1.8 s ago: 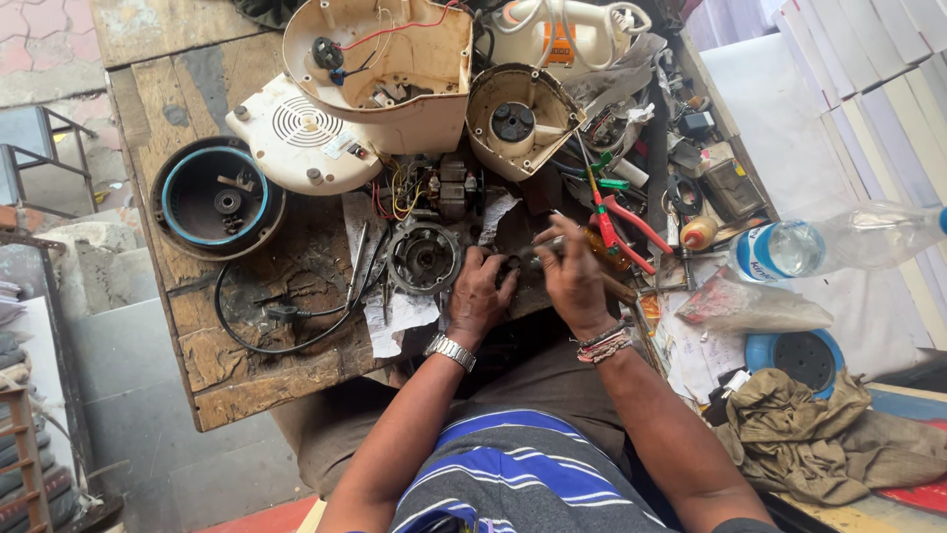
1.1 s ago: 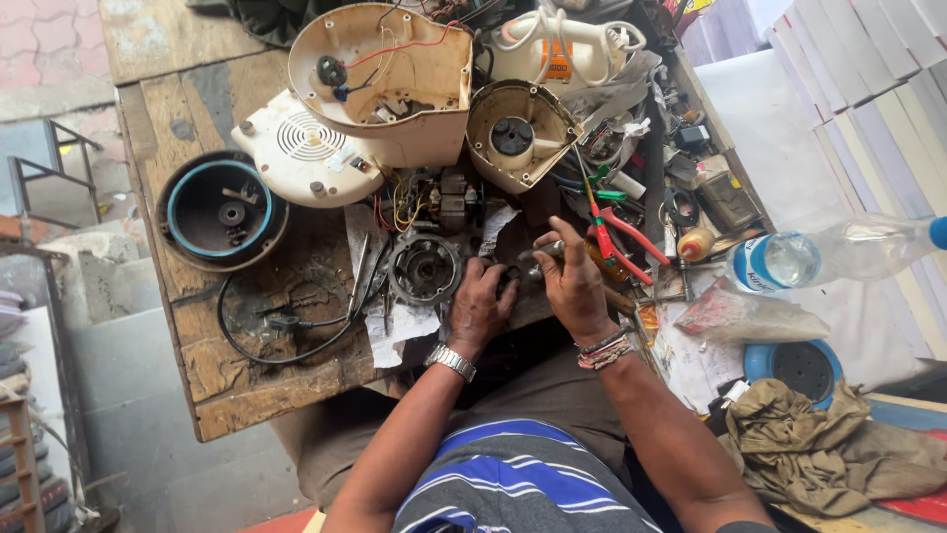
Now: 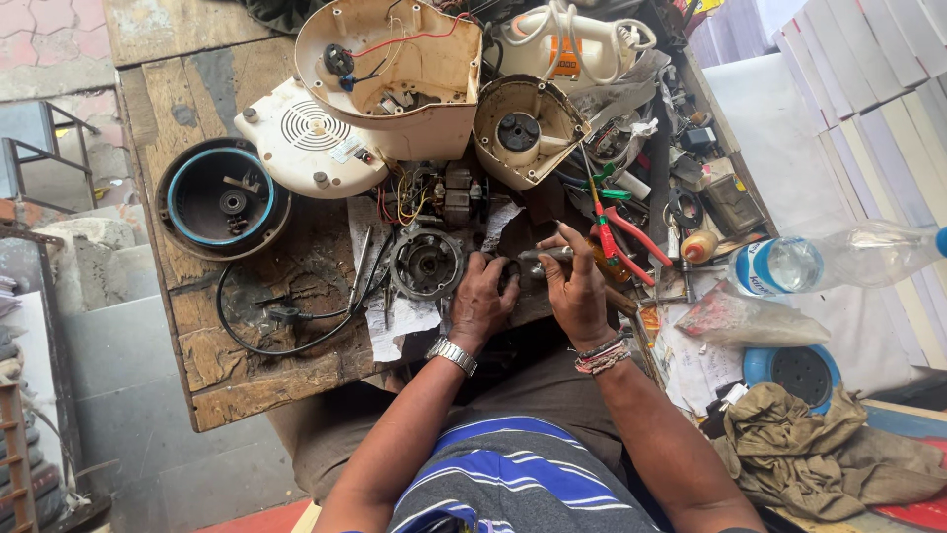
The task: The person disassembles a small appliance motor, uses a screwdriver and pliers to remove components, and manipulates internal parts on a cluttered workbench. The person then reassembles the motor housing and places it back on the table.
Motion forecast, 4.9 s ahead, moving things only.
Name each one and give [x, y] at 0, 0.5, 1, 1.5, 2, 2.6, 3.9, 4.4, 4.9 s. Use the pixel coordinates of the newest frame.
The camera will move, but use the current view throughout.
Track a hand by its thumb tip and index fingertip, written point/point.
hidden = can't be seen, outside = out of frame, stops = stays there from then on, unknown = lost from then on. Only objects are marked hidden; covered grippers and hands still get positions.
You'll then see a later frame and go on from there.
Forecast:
metal socket wrench: [550, 256] [541, 258] [535, 253] [531, 254] [551, 258] [541, 255] [528, 251] [532, 249] [539, 244]
right hand: [540, 256]/[560, 227] [529, 262]/[542, 232] [526, 263]/[536, 233] [524, 263]/[532, 236] [544, 256]/[561, 226] [529, 255]/[546, 224] [519, 261]/[527, 230] [521, 250]/[530, 219] [524, 242]/[536, 211]

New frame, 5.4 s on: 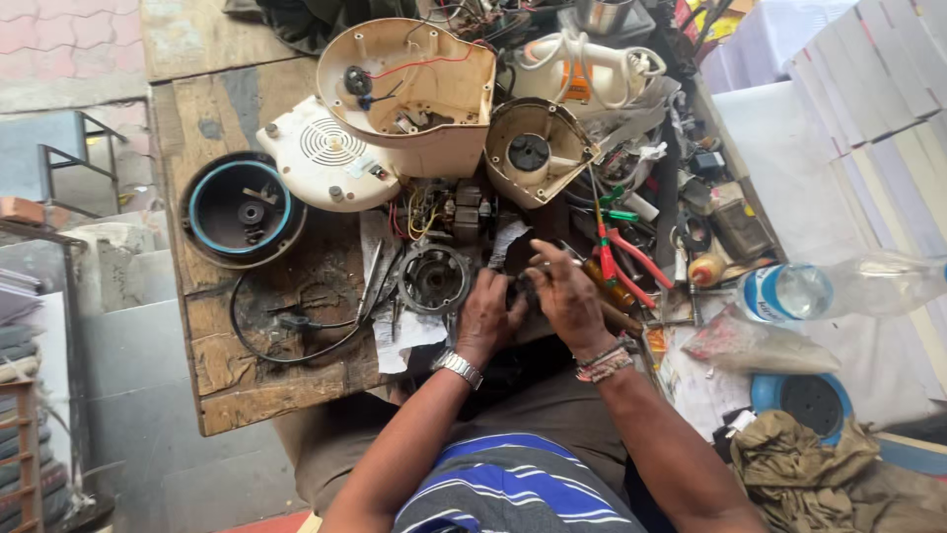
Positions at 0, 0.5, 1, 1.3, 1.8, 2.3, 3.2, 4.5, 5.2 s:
metal socket wrench: [539, 265] [551, 261] [551, 261] [546, 260] [547, 259] [549, 263] [550, 248] [546, 259] [536, 262]
right hand: [528, 265]/[536, 233] [542, 261]/[560, 226] [536, 259]/[554, 229] [536, 263]/[552, 238] [535, 260]/[550, 234] [536, 257]/[550, 228] [539, 250]/[554, 219] [531, 258]/[553, 220] [528, 269]/[538, 240]

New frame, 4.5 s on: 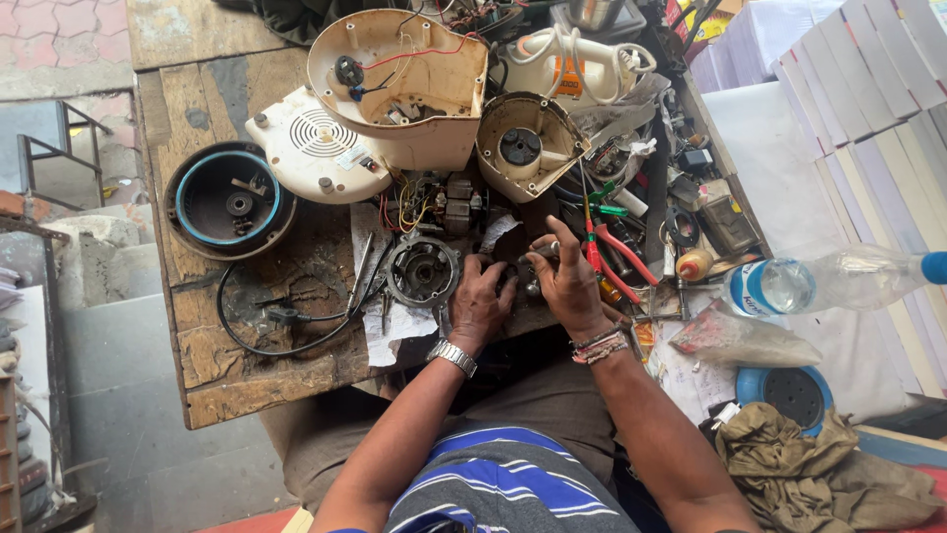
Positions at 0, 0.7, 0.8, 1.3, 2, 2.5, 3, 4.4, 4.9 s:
right hand: [527, 252]/[551, 214] [524, 263]/[535, 234] [528, 259]/[539, 228] [524, 262]/[535, 234] [540, 254]/[562, 226] [545, 255]/[566, 225] [523, 261]/[536, 232] [534, 259]/[556, 230] [521, 258]/[535, 229]

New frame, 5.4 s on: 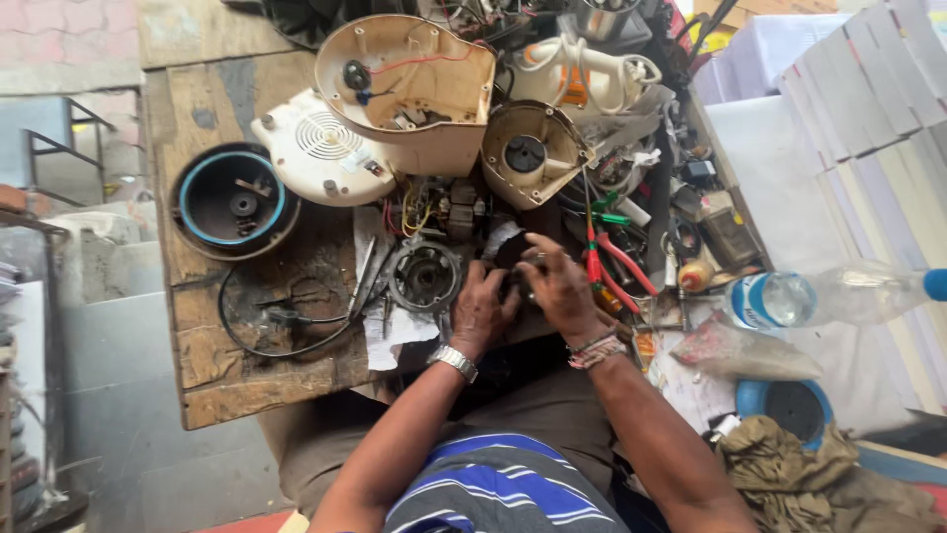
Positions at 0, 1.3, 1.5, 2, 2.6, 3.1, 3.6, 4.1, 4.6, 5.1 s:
metal socket wrench: [531, 259] [544, 250] [536, 249] [539, 248] stops
right hand: [522, 261]/[534, 227] [533, 254]/[552, 222] [525, 256]/[537, 226] [528, 257]/[540, 228] [527, 258]/[543, 227] [531, 258]/[546, 228] stops

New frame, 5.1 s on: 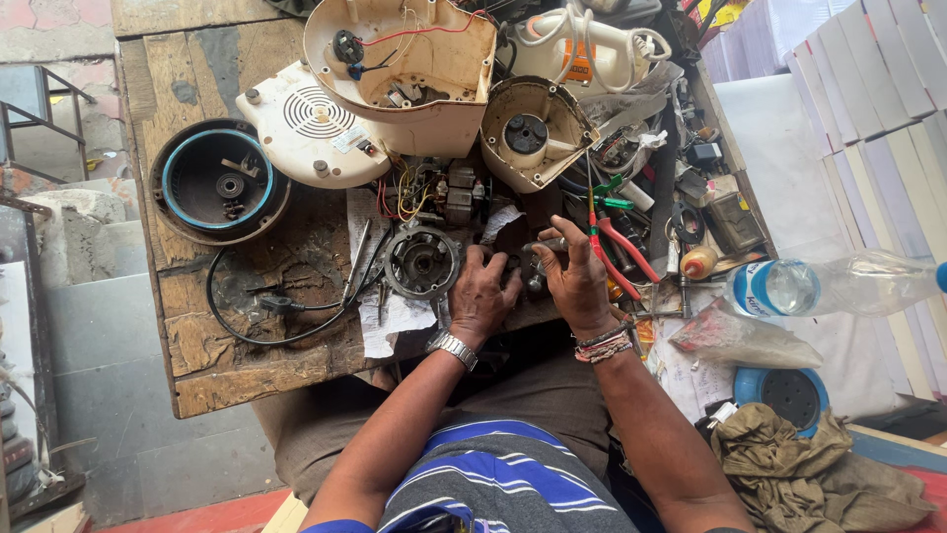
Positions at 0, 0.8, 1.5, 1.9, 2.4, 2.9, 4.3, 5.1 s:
round metal motor end bracket: [420, 262] [420, 262] [420, 262] [420, 262] [420, 262] [420, 262] [465, 267] [473, 274]
metal socket wrench: [549, 246] [550, 247] [531, 249] [601, 270] [654, 217] [626, 203] stops
left hand: [519, 273]/[506, 258] [519, 273]/[506, 256] [519, 277]/[506, 259] [517, 265]/[504, 244] [518, 272]/[511, 251] [517, 289]/[523, 269] [472, 310]/[470, 306] [475, 311]/[440, 257]
right hand: [535, 249]/[557, 219] [539, 249]/[560, 221] [524, 255]/[536, 228] [578, 268]/[602, 240] [645, 224]/[656, 213] [565, 292]/[574, 271] [477, 382]/[471, 363] [485, 278]/[485, 269]

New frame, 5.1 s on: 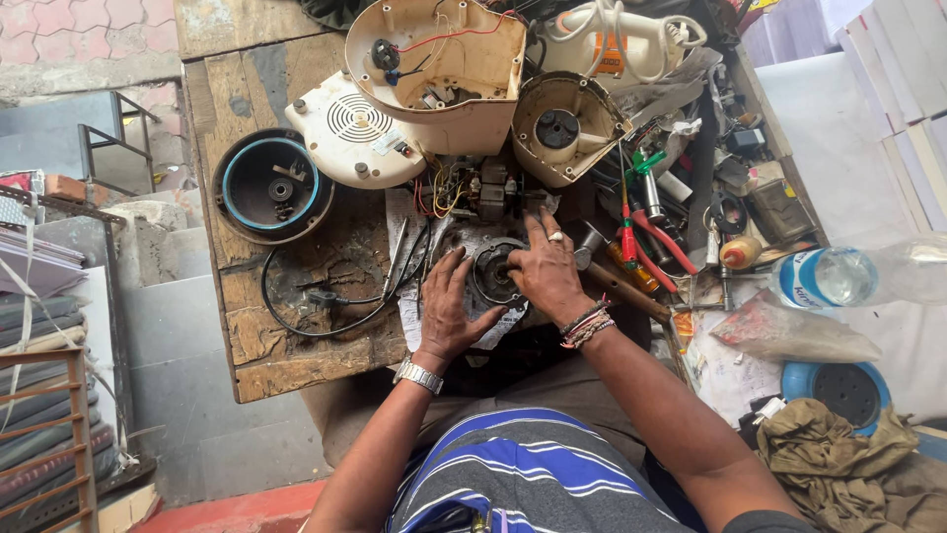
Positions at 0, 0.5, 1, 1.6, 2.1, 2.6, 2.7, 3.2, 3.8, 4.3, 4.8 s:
round metal motor end bracket: [499, 272] [499, 271] [498, 270] [503, 273] [488, 274] [351, 256] stops
motor stator with coloured wires: [482, 190] [482, 190] [482, 190] [482, 190] [482, 190] [482, 190] [482, 190] [482, 190] [474, 192] [466, 213] [491, 251]
left hand: [501, 310]/[466, 256] [503, 307]/[468, 254] [502, 309]/[469, 257] [507, 313]/[477, 259] [494, 314]/[473, 289] [386, 280]/[335, 258] [439, 302]/[409, 270] [478, 321]/[445, 273] [482, 320]/[484, 271] [487, 334]/[505, 298] [457, 262]/[431, 224]
right hand: [511, 277]/[511, 268] [527, 279]/[505, 273] [528, 284]/[502, 277] [535, 288]/[511, 282] [529, 329]/[522, 315] [522, 326]/[516, 311] [524, 321]/[520, 304] [528, 268]/[533, 238] [488, 229]/[462, 159] [489, 253]/[465, 191] [507, 291]/[521, 214]

